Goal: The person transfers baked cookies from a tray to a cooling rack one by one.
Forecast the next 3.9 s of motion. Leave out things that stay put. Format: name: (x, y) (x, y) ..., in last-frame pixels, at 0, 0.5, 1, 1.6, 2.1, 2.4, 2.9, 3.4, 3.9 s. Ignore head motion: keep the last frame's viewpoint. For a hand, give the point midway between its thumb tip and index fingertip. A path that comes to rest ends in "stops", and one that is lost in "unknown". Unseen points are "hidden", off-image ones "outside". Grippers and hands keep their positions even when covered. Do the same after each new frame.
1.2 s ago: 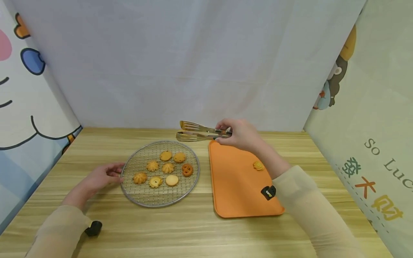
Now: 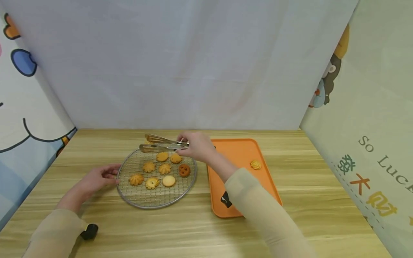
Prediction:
metal tongs: (166, 145) (162, 150) (162, 154) (161, 154) (163, 149) (166, 147) (170, 144) (179, 139) (194, 134)
golden ridged cookie: (148, 146) (146, 150) (148, 154) stops
right hand: (176, 146) (171, 152) (170, 154) (169, 154) (171, 150) (174, 149) (180, 145) (190, 141) (204, 137)

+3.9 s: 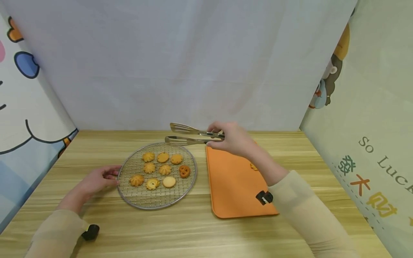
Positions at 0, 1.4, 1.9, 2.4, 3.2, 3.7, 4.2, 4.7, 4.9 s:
metal tongs: (195, 135) (253, 144) (266, 153) (275, 161) stops
right hand: (205, 138) (258, 149) (269, 156) (276, 162) stops

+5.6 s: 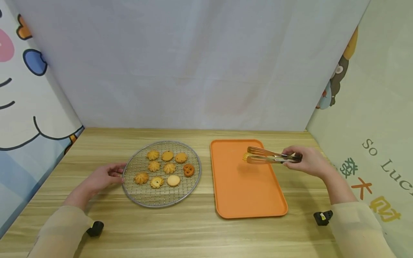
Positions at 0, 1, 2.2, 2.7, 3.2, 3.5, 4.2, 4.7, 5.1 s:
metal tongs: (274, 156) (252, 144) (220, 139) (203, 153) (188, 172) (185, 179) (184, 184) (184, 185) (186, 182)
golden swirl cookie: (249, 158) (224, 148) (190, 143) (174, 157) (164, 178) (163, 186) (164, 192) stops
right hand: (276, 158) (258, 146) (228, 142) (213, 153) (200, 168) (196, 174) (194, 177) (194, 179) (196, 176)

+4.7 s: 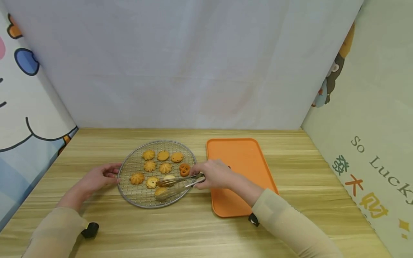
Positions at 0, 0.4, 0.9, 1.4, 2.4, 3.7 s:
metal tongs: (180, 184) (183, 182) (197, 171) (224, 155) (290, 149) (297, 167)
left hand: (125, 169) (125, 169) (125, 169) (125, 168) (109, 157) (109, 160)
right hand: (190, 178) (193, 176) (208, 167) (231, 156) (289, 154) (291, 163)

